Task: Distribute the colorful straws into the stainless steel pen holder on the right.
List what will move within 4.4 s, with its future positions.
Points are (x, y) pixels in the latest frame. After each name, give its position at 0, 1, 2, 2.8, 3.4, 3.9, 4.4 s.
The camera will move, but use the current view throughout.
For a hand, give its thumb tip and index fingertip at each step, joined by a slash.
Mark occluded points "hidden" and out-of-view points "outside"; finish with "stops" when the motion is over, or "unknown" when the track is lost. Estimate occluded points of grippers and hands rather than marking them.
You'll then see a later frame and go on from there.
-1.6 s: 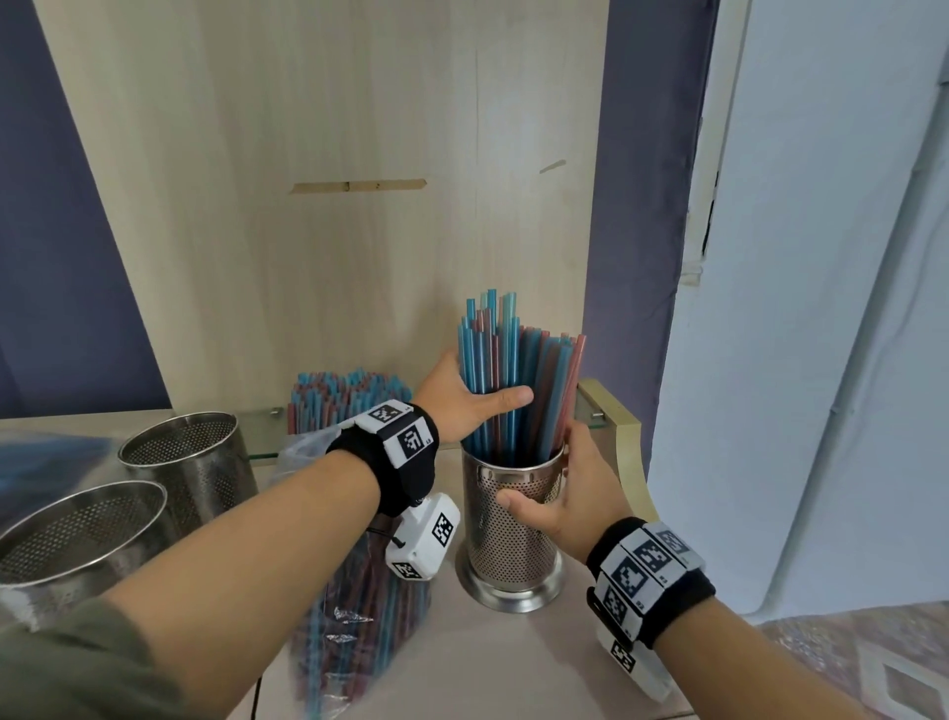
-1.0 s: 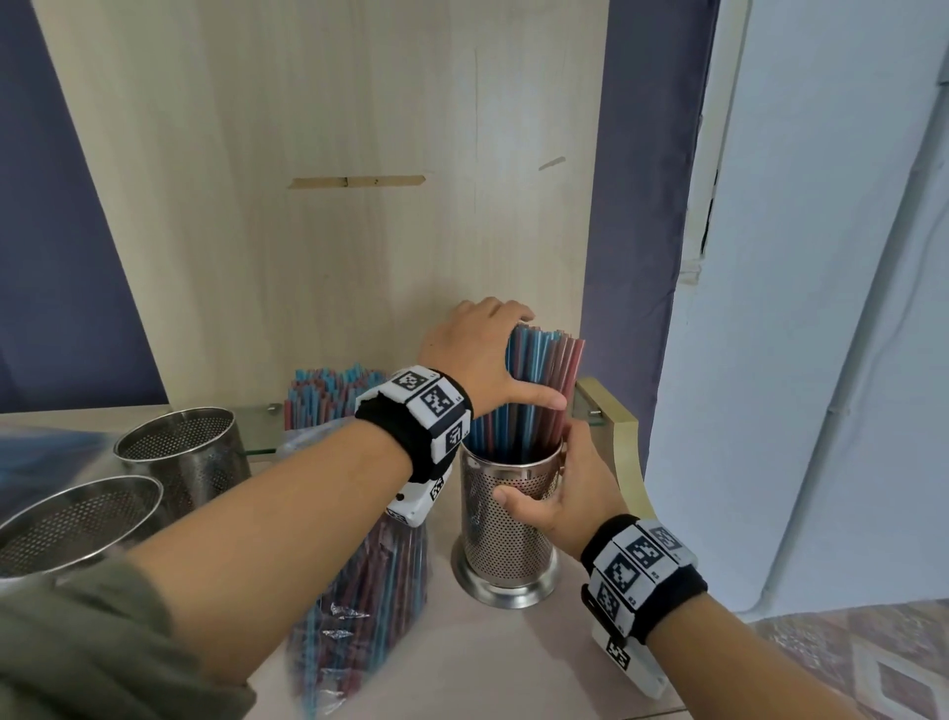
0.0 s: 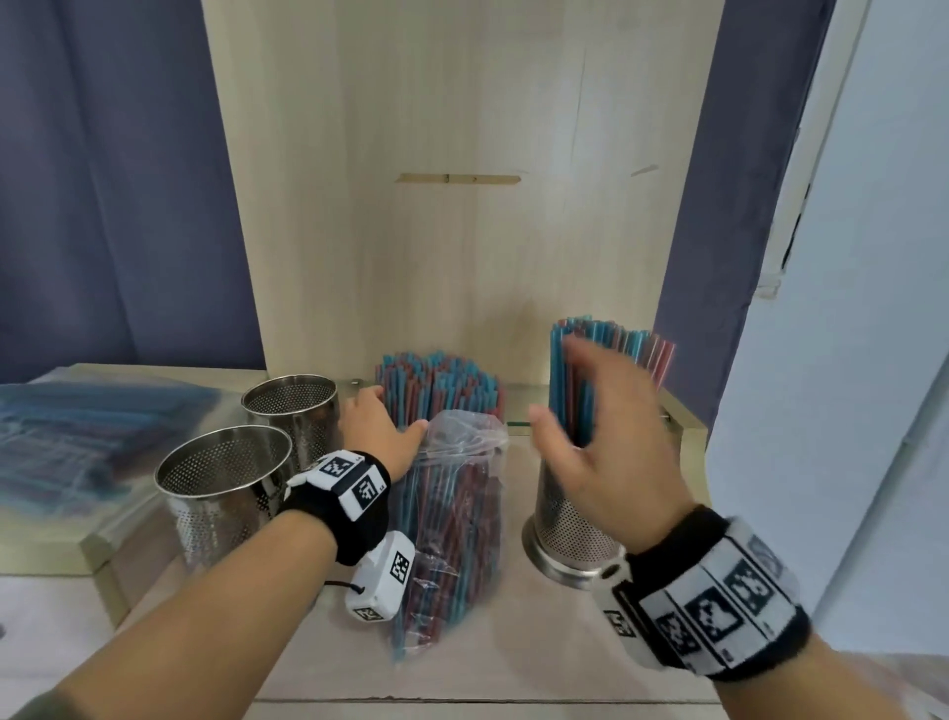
clear plastic bag of straws: (445, 505) (419, 498) (419, 493) (428, 493) (476, 515) stops
bunch of blue and red straws: hidden (484, 407) (480, 354) (569, 267) (666, 446) (714, 530) (708, 530)
bunch of blue and red straws: hidden hidden hidden hidden hidden (392, 399) (394, 347)
left hand: (429, 418)/(383, 396) (432, 429)/(378, 415) (429, 429)/(377, 410) (432, 432)/(375, 411) (422, 403)/(390, 417) (411, 378)/(392, 381) (414, 304)/(382, 260)
right hand: (532, 401)/(554, 345) (466, 402)/(487, 415) (480, 291)/(495, 296) (607, 179)/(616, 175) (690, 331)/(711, 337) (743, 417)/(756, 427) (729, 423)/(729, 426)

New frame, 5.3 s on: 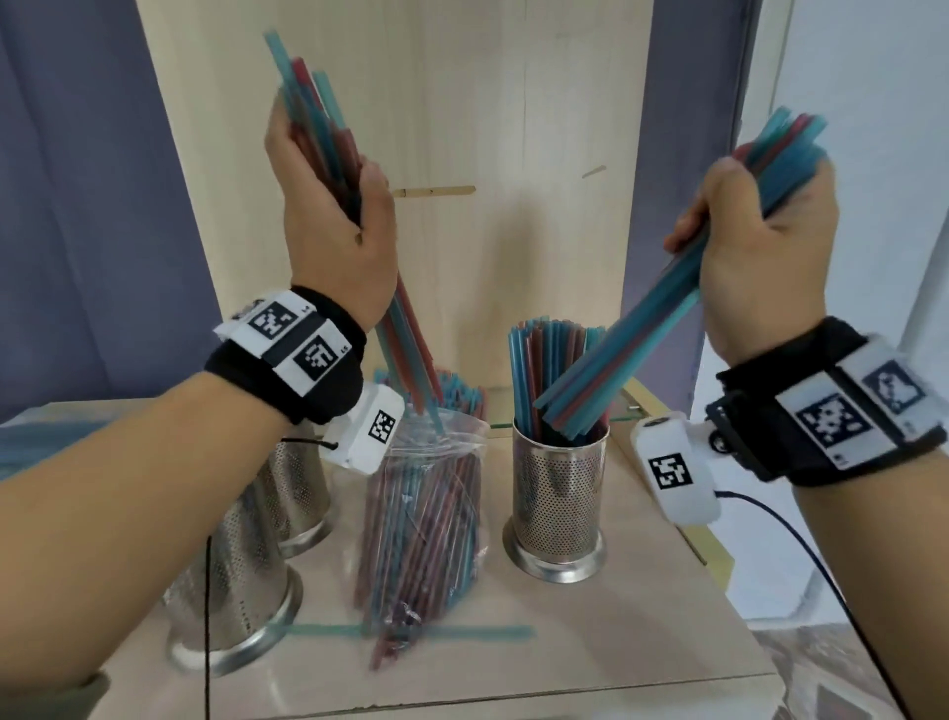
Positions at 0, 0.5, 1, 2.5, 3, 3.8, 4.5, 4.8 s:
bunch of blue and red straws: (679, 282) (636, 293) (568, 381) (606, 374) (608, 372) (587, 378) stops
bunch of blue and red straws: (360, 238) (380, 279) (386, 270) (484, 312) (487, 293) (512, 337) (533, 362) (531, 377)
left hand: (372, 157)/(300, 97) (394, 214)/(327, 155) (384, 193)/(322, 146) (474, 224)/(462, 227) (483, 190)/(450, 189) (531, 266)/(516, 270) (559, 319)/(529, 212) (547, 337)/(543, 285)
right hand: (726, 169)/(742, 164) (663, 180)/(679, 178) (545, 306)/(561, 289) (589, 368)/(587, 354) (594, 362)/(592, 340) (535, 417)/(568, 347) (539, 429)/(561, 354) (547, 401)/(567, 340)

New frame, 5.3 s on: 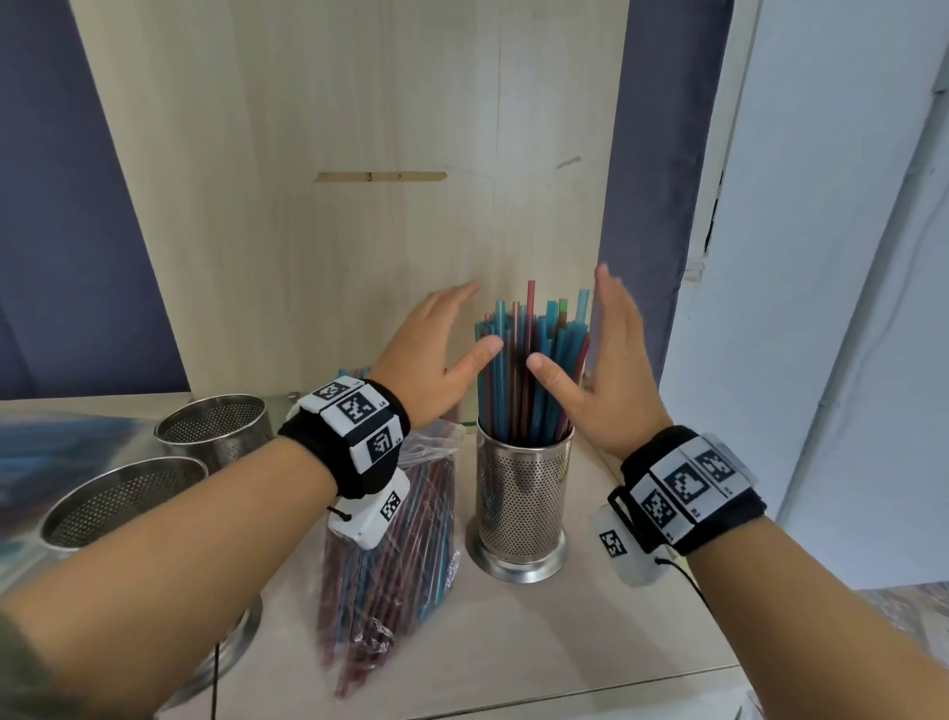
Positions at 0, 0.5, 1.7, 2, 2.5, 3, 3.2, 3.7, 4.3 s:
bunch of red and blue straws: hidden hidden hidden (355, 434) (340, 394) (328, 370) (305, 348) (296, 325) (252, 293)
bunch of blue and red straws: hidden hidden hidden hidden hidden hidden hidden (413, 388) (410, 318)
left hand: (496, 334)/(473, 279) (410, 451)/(361, 383) (397, 432)/(336, 450) (385, 420)/(339, 450) (358, 360)/(350, 371) (343, 342)/(342, 350) (321, 311)/(319, 321) (304, 292)/(301, 295) (242, 234)/(237, 233)
right hand: (537, 351)/(601, 271) (495, 371)/(516, 257) (402, 505)/(414, 450) (404, 507)/(415, 466) (388, 420)/(420, 447) (358, 441)/(402, 451) (365, 438)/(400, 449) (384, 382)/(405, 400) (395, 265)/(399, 266)

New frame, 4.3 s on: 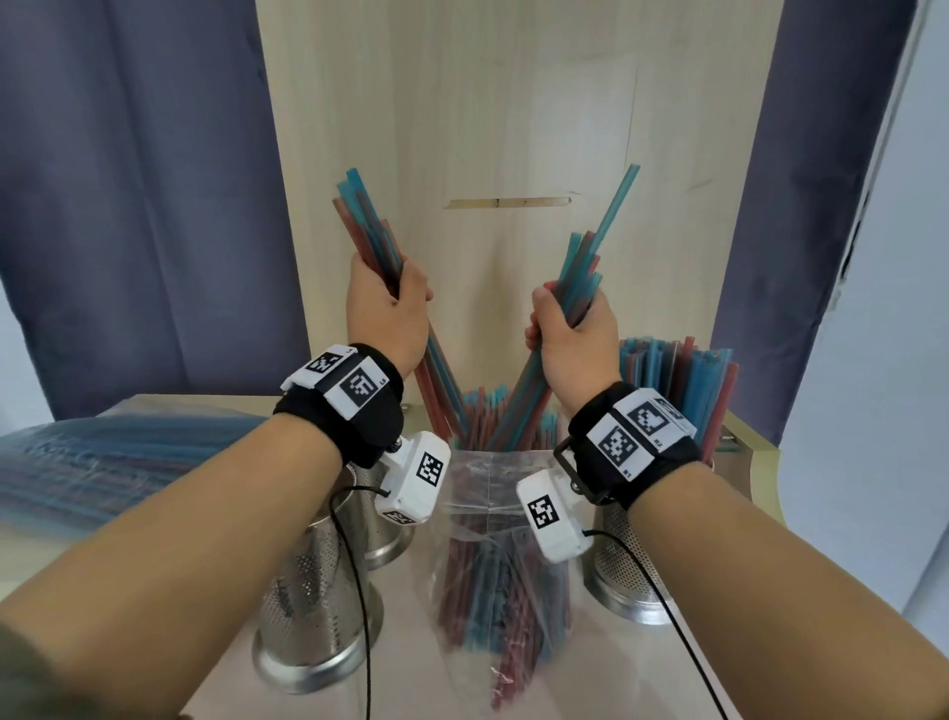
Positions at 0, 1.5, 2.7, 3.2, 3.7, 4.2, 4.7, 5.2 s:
bunch of red and blue straws: (406, 312) (483, 408) (486, 234) (504, 261) (530, 248) (520, 251) (519, 276) (495, 287)
bunch of blue and red straws: (552, 341) (734, 329) outside (821, 352) (745, 363) (789, 417) (789, 417) hidden
left hand: (405, 258)/(400, 258) (542, 400)/(494, 377) (508, 156)/(496, 181) (526, 178)/(518, 200) (560, 166)/(549, 186) (553, 171)/(542, 191) (548, 204)/(542, 218) (519, 215)/(513, 232)
right hand: (540, 290)/(545, 291) (660, 253)/(663, 259) (828, 161)/(846, 164) (704, 274)/(713, 273) (667, 322)/(683, 321) (672, 307)/(757, 217) (665, 331)/(640, 306) (671, 382)/(685, 300)

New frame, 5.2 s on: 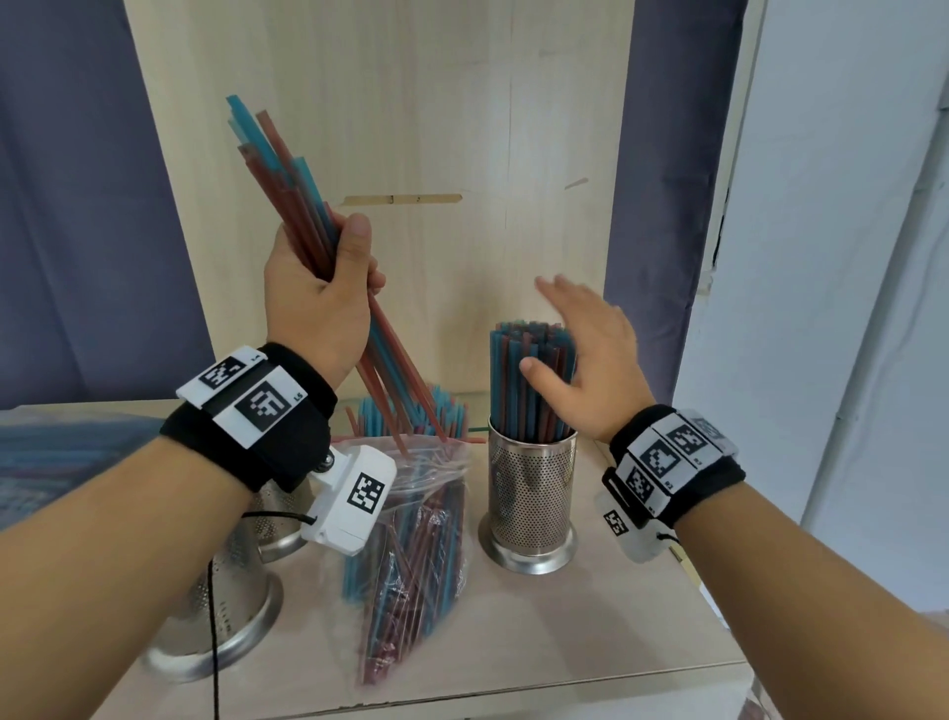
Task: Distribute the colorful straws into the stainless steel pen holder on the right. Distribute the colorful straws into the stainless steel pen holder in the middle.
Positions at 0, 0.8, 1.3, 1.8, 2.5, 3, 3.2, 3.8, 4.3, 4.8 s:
perforated steel pen holder: (531, 496) (527, 496) (526, 492) (527, 494) (531, 496) (533, 496) (534, 496) (556, 496) (607, 477) (595, 469)
bunch of red and blue straws: (338, 275) (321, 287) (378, 387) (392, 416) hidden hidden hidden hidden hidden hidden
single red straw: hidden hidden (434, 437) (434, 437) (407, 370) (353, 316) (411, 383) (398, 399) stops
left hand: (355, 209)/(349, 225) (322, 222)/(317, 238) (398, 346)/(393, 368) (417, 378)/(371, 377) (397, 384)/(389, 411) (364, 324)/(379, 332) (400, 403)/(392, 434) (282, 458)/(207, 440) (282, 513)/(195, 453) (290, 523)/(178, 424)
right hand: (526, 358)/(539, 285) (519, 414)/(554, 375) (519, 416)/(554, 379) (519, 416)/(550, 386) (510, 447)/(554, 395) (509, 448)/(555, 396) (508, 447)/(555, 399) (534, 464)/(588, 412) (589, 451)/(648, 405) (581, 427)/(665, 375)

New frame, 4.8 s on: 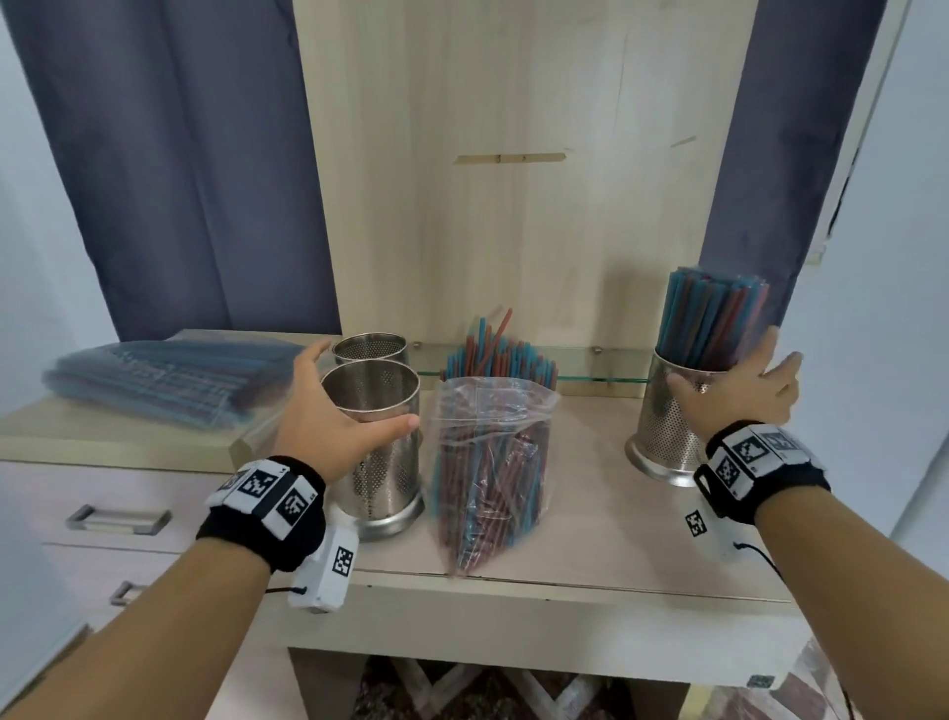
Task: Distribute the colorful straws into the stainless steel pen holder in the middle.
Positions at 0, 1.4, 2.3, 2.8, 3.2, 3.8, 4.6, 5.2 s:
perforated steel pen holder: (676, 419) (696, 401) stops
perforated steel pen holder: (377, 448) (634, 433) (634, 438) (631, 416) stops
clear plastic bag of straws: (492, 453) (492, 453) (492, 453) (492, 453) (489, 459) (480, 460) (473, 464) (473, 464)
single red straw: (495, 340) (495, 340) (466, 331) (457, 319) (464, 283) hidden hidden hidden
bunch of red and blue straws: hidden hidden (456, 379) (452, 371) (454, 350) (425, 283) (423, 330) (418, 329)
left hand: (417, 421)/(334, 336) (481, 355)/(457, 368) (477, 382)/(451, 394) (473, 371)/(456, 387) (467, 337)/(475, 352) (442, 267)/(436, 270) (454, 337)/(446, 345) (446, 344)/(439, 346)
right hand: (667, 379)/(761, 334) (612, 435)/(675, 371) (607, 444)/(674, 375) (602, 426)/(673, 352) (458, 510)/(486, 420) (494, 415)/(503, 414) (495, 367)/(520, 386) (476, 385)/(500, 391)

